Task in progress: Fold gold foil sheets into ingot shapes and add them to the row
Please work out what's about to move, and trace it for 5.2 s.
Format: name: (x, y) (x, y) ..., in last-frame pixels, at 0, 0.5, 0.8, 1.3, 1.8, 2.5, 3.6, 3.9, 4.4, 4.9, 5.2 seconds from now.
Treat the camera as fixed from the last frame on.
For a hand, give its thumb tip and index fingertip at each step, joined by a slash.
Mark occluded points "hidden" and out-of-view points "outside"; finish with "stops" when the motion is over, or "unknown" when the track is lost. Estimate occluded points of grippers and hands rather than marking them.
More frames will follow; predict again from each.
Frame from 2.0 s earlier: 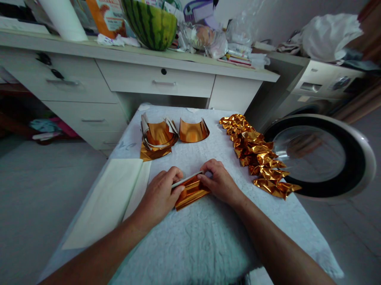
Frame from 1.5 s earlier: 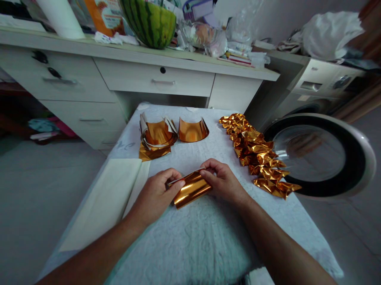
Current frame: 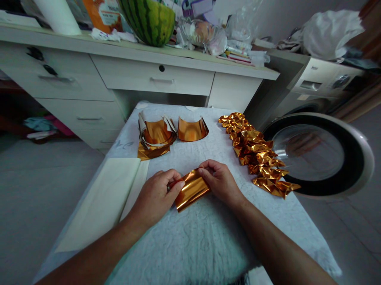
left hand: (182, 182)/(181, 186) (180, 184)/(183, 180) (181, 182)/(186, 175) (191, 195)/(197, 192) (191, 197)/(199, 190) (191, 199)/(200, 189) (188, 200)/(193, 193) (184, 202)/(191, 191) (180, 205)/(189, 192) stops
right hand: (199, 170)/(198, 174) (198, 173)/(198, 164) (198, 173)/(198, 164) (198, 174)/(198, 165) (199, 173)/(199, 165) (199, 173)/(201, 165) (198, 187)/(194, 173) (194, 195)/(194, 170) (191, 200)/(195, 163) (207, 192)/(205, 160) (210, 191)/(205, 162)

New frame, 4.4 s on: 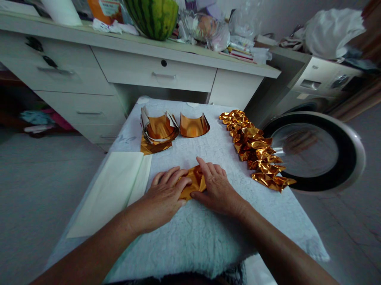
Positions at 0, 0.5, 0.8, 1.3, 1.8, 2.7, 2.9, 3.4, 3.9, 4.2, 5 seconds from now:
gold foil sheet with white backing: (192, 182) (193, 182) (193, 183) (193, 184) (191, 176) stops
left hand: (182, 197)/(191, 185) (180, 197)/(190, 186) (179, 197)/(189, 186) (188, 202)/(192, 185) (187, 186)/(189, 191) (185, 185)/(188, 188) (184, 182)/(186, 186) (183, 178)/(182, 186) (181, 179)/(177, 184) stops
right hand: (193, 193)/(196, 158) (208, 186)/(206, 155) (211, 185)/(207, 157) (203, 198)/(196, 181) (206, 185)/(201, 185) (199, 187)/(199, 188) (201, 184)/(201, 185) (202, 177)/(202, 182) (201, 176)/(204, 181) (202, 176)/(205, 181) (203, 178)/(207, 180)

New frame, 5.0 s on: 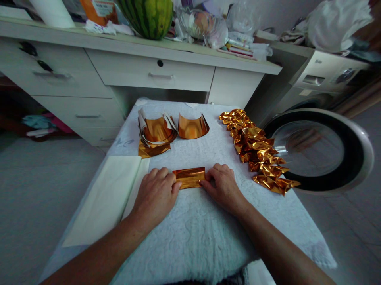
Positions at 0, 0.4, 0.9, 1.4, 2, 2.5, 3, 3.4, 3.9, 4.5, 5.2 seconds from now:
left hand: (179, 182)/(174, 188) (178, 183)/(173, 187) (178, 182)/(173, 187) (178, 182)/(173, 187) (177, 181)/(173, 187) (179, 180)/(173, 185) (178, 181)/(173, 185) (174, 181)/(179, 183) (175, 184)/(177, 185) stops
right hand: (202, 181)/(207, 183) (204, 182)/(206, 183) (204, 181)/(206, 182) (204, 181)/(205, 184) (204, 180)/(205, 185) (203, 180)/(206, 185) (203, 180)/(209, 182) (202, 179)/(198, 182) (188, 181)/(193, 183) (183, 184)/(192, 178) (215, 177)/(219, 174)

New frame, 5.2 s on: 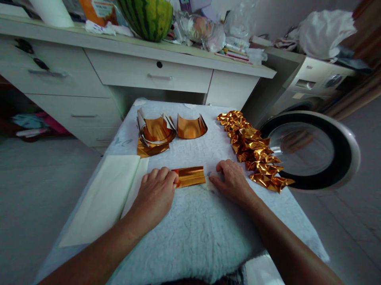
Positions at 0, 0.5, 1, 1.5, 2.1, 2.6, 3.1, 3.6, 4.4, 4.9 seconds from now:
gold foil sheet with white backing: (189, 177) (185, 176) (185, 176) (188, 177) (189, 178) (190, 170) (190, 165) (183, 160) (189, 174) (188, 176)
left hand: (172, 183)/(176, 186) (177, 193)/(186, 189) (168, 199)/(175, 198) (176, 190)/(175, 196) (177, 181)/(173, 158) (175, 170)/(175, 163) (188, 183)/(192, 168) (187, 178)/(185, 173) (177, 167)/(178, 162) (172, 169)/(177, 168)
right hand: (213, 176)/(217, 173) (195, 182)/(191, 184) (189, 184)/(192, 180) (202, 181)/(200, 167) (202, 178)/(204, 179) (202, 173)/(205, 175) (199, 169)/(198, 169) (193, 186)/(185, 166) (201, 165)/(204, 169) (203, 166)/(205, 167)

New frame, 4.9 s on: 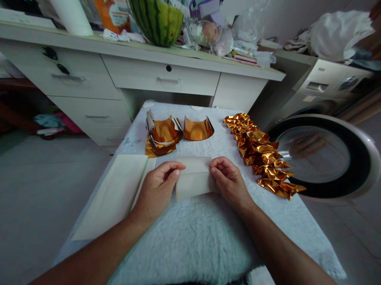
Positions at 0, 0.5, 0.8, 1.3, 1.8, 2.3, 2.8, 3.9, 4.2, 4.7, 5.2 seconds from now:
gold foil sheet with white backing: (195, 177) (198, 184) (197, 188) (195, 189) (195, 190) (193, 187) (193, 180) stops
left hand: (180, 170)/(184, 169) (185, 180)/(192, 173) (184, 183)/(191, 184) (184, 186)/(194, 184) (185, 185)/(193, 187) (185, 190)/(192, 187) (175, 190)/(192, 187) (185, 190)/(185, 192) (184, 187)/(186, 176) (182, 185)/(180, 178) (181, 184)/(182, 179)
right hand: (210, 168)/(212, 169) (210, 178)/(207, 176) (209, 180)/(204, 180) (202, 205)/(197, 189) (211, 207)/(196, 190) (204, 200)/(199, 195) (204, 188)/(201, 192) (202, 180)/(204, 184) stops

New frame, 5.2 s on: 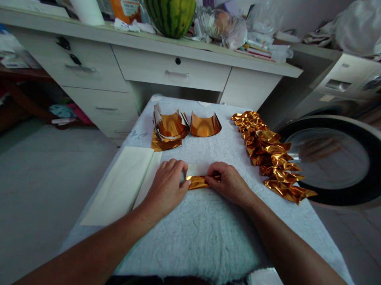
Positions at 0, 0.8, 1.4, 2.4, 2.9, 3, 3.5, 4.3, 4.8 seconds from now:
left hand: (186, 179)/(187, 174) (186, 179)/(187, 172) (186, 180)/(188, 173) (187, 181)/(190, 182) (189, 183)/(189, 182) (188, 184)/(189, 182) (184, 186)/(189, 182) (185, 187)/(188, 186) (186, 187)/(187, 186)
right hand: (208, 178)/(210, 180) (207, 177)/(210, 180) (207, 177)/(209, 180) (207, 178)/(210, 175) (206, 177)/(203, 181) (206, 178)/(202, 181) (191, 183)/(203, 178) (189, 184)/(202, 179) (197, 185)/(204, 179)

